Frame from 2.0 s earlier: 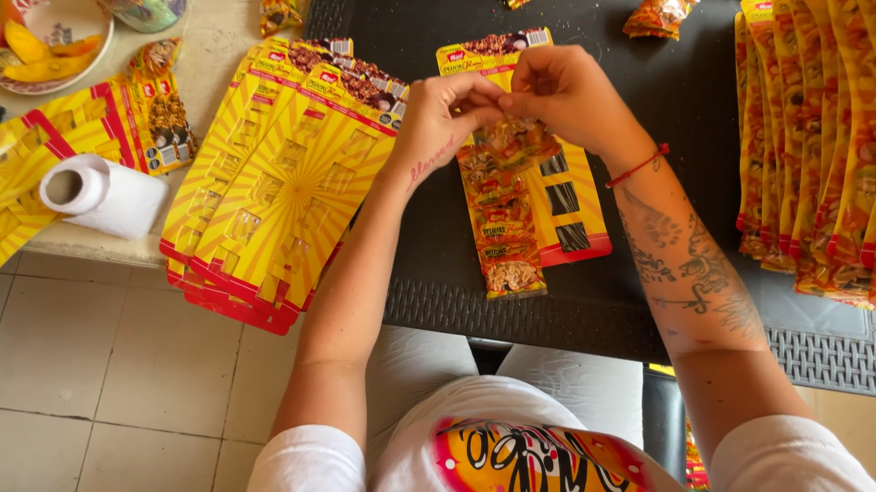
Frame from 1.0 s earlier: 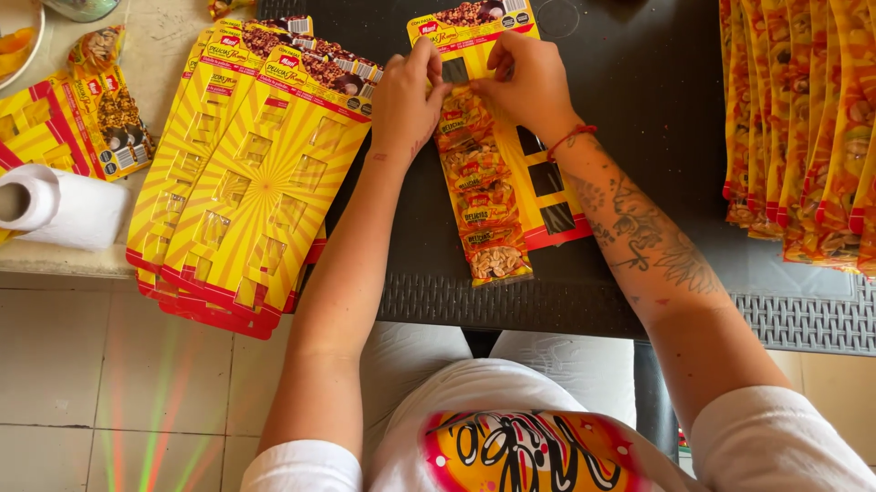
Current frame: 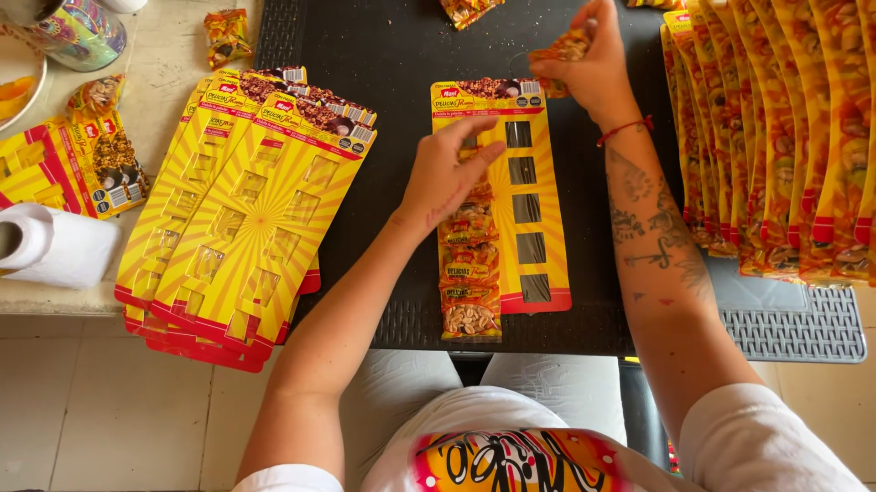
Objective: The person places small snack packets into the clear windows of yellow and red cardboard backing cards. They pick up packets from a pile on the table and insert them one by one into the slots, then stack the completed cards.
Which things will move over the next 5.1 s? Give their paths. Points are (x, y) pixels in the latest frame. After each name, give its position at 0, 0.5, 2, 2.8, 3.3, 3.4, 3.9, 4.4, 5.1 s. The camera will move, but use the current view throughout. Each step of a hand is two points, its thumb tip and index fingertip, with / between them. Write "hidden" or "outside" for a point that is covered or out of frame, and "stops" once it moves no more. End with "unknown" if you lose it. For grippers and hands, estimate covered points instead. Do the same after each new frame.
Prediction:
orange snack packet: (561, 60) (467, 84) (462, 133) (446, 123) stops
orange snack packet: hidden hidden hidden (529, 114) (551, 166) (558, 154) (557, 195) (546, 290) (553, 278)
left hand: (504, 145)/(498, 117) (440, 93)/(443, 105) (492, 156)/(476, 120) (490, 135)/(487, 94) (565, 196)/(546, 125) (566, 192)/(547, 140) (551, 211)/(536, 177) (534, 264)/(519, 269) (498, 121)/(493, 111)
right hand: (531, 69)/(572, 30) (484, 87)/(514, 50) (517, 49)/(526, 40) (539, 136)/(544, 135) (575, 139)/(585, 140) (584, 137)/(595, 138) (556, 203)/(585, 180) (556, 255)/(555, 255) (533, 296)/(533, 258)

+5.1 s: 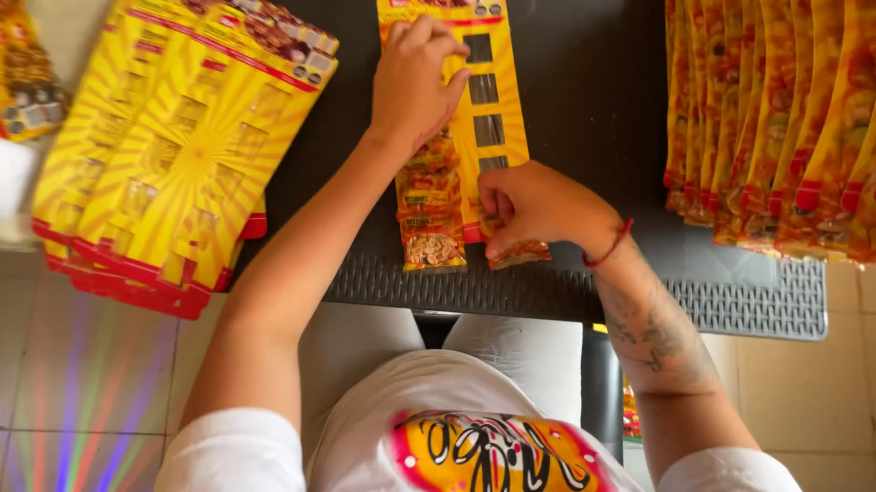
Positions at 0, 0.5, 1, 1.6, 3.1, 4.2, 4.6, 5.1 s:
orange snack packet: hidden outside (570, 67) (506, 149) (512, 190) (501, 202) stops
left hand: (469, 56)/(464, 43) outside (533, 123)/(507, 129) (510, 125)/(501, 121) outside (473, 116)/(461, 125) (463, 103)/(460, 98) (507, 282)/(551, 180)
right hand: (493, 254)/(496, 213) (490, 163)/(498, 138) (561, 89)/(569, 82) (528, 119)/(534, 116) (521, 149)/(537, 86) (510, 113)/(518, 120) (507, 94)/(519, 98) outside

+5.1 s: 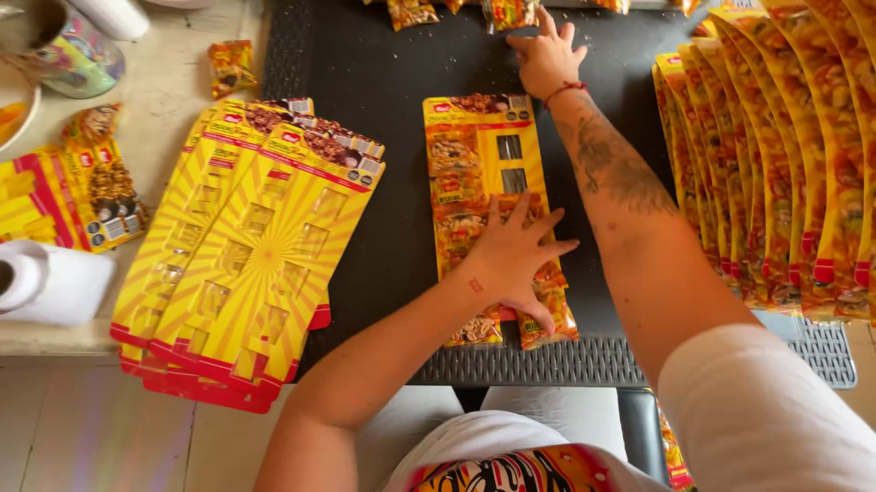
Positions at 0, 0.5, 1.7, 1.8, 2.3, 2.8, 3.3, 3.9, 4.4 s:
orange snack packet: (511, 14) (473, 77) (520, 175) (515, 178) (520, 183) stops
orange snack packet: hidden hidden hidden hidden outside (552, 97) (523, 162) (506, 157) (521, 196)
left hand: (553, 335)/(580, 239) (473, 108)/(469, 103) (483, 144)/(495, 142) (476, 126)/(489, 126) (462, 38)/(403, 3) (560, 154)/(556, 98) (536, 180)/(522, 151) (507, 148)/(480, 125) (517, 171)/(492, 144)
right hand: (524, 52)/(506, 36) (485, 124)/(486, 104) (530, 147)/(541, 142) (522, 157)/(527, 159) (540, 151)/(541, 156) (608, 89)/(574, 89) (546, 123)/(556, 137) (521, 158)/(553, 137) (503, 177)/(515, 173)

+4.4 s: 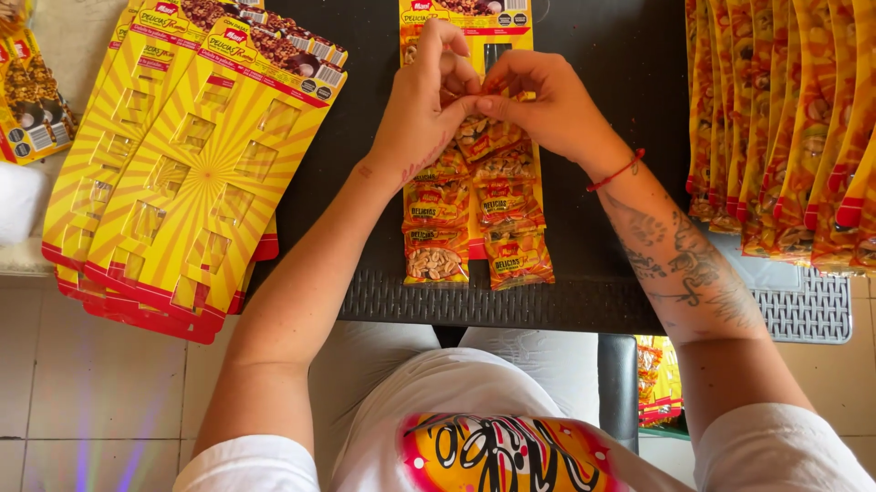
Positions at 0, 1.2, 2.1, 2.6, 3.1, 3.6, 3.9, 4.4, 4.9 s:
yellow and red backing card: (471, 123) (487, 131) (504, 216) (504, 168) (427, 149) (322, 132) (255, 122) stops
stack of empty yellow cards: (171, 164) (171, 164) (171, 164) (193, 173) outside outside (465, 168) (457, 174) (457, 174)
yellow and red backing card: (209, 168) (209, 168) (209, 168) (227, 174) (334, 159) (437, 145) (498, 137) (490, 116) (489, 115)
orange snack packet: (493, 127) (245, 177) stops
right hand: (477, 104)/(491, 100) (463, 314)/(492, 210) (566, 344)/(551, 318) (604, 270)/(608, 260) (474, 266)/(451, 253) (305, 283)/(274, 201) (583, 76)/(595, 67) (578, 3)/outside (565, 34)/(574, 23)

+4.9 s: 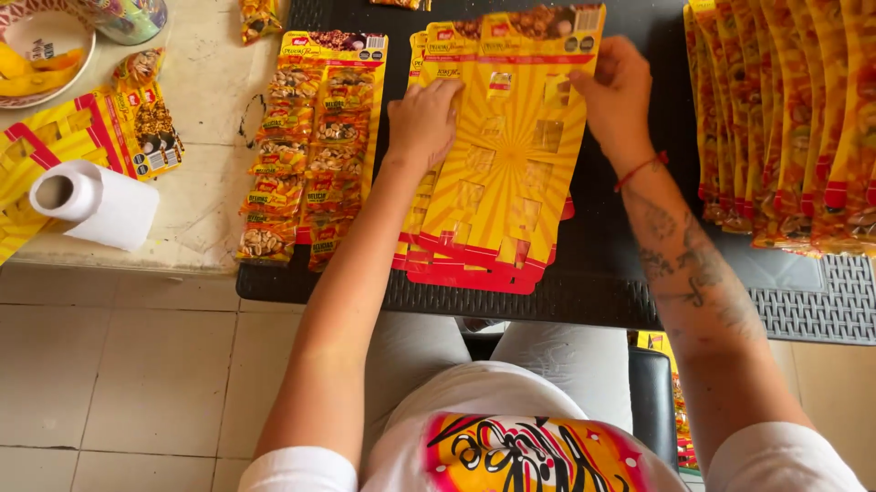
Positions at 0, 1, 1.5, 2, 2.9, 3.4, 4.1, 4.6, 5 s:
stack of empty yellow cards: (472, 178) (472, 178) (487, 152) (333, 117) (259, 156) stops
yellow and red backing card: (509, 139) (662, 373) (700, 373) (730, 372) (491, 145) (505, 149) (526, 158) stops
orange snack packet: hidden hidden hidden hidden outside (439, 21) (510, 289) (491, 282) (499, 276)
left hand: (442, 105)/(463, 80) (462, 61)/(471, 35) (471, 120)/(403, 61) (234, 61)/(215, 49) (411, 16)/outside (429, 18)/(443, 28) (510, 266)/(507, 253) (490, 252)/(488, 247) (491, 248)/(492, 236)
right hand: (571, 66)/(577, 57) (818, 353)/(782, 349) unknown

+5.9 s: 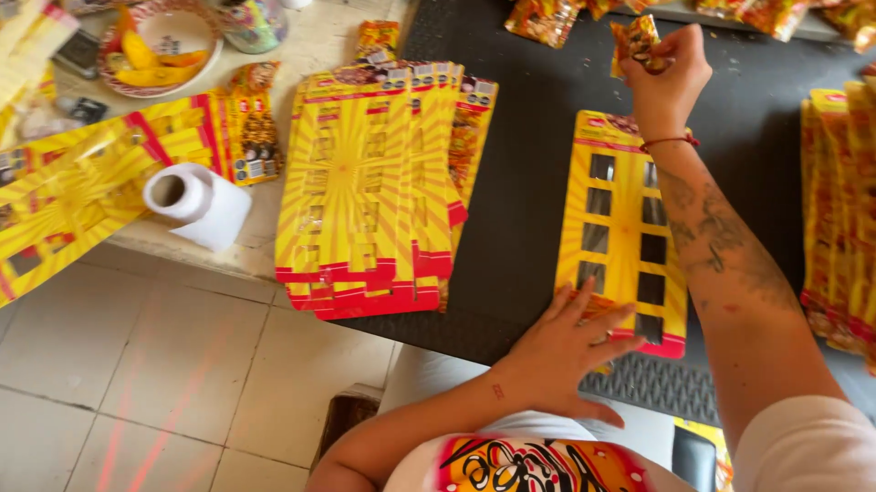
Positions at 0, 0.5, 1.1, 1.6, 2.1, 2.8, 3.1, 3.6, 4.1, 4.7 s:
orange snack packet: (637, 48) (656, 184) (600, 272) (579, 277) (586, 296) (592, 289) stops
orange snack packet: hidden hidden hidden hidden (529, 24) (668, 243) (638, 243) (593, 246) stops
left hand: (621, 424)/(644, 338) (657, 195)/(648, 175) (614, 239)/(611, 240) (571, 237)/(558, 236) (563, 62)/(543, 35) (668, 215)/(668, 196) (640, 228)/(648, 188) (590, 217)/(600, 195) (565, 191)/(583, 190) (636, 262)/(606, 233)
right hand: (621, 65)/(652, 56) (673, 210)/(692, 186) (629, 244)/(645, 236) (592, 264)/(593, 260) (595, 281)/(593, 255) (688, 205)/(668, 192) (655, 221)/(646, 191) (619, 228)/(625, 228) (610, 200)/(616, 189) (524, 54)/(535, 26)

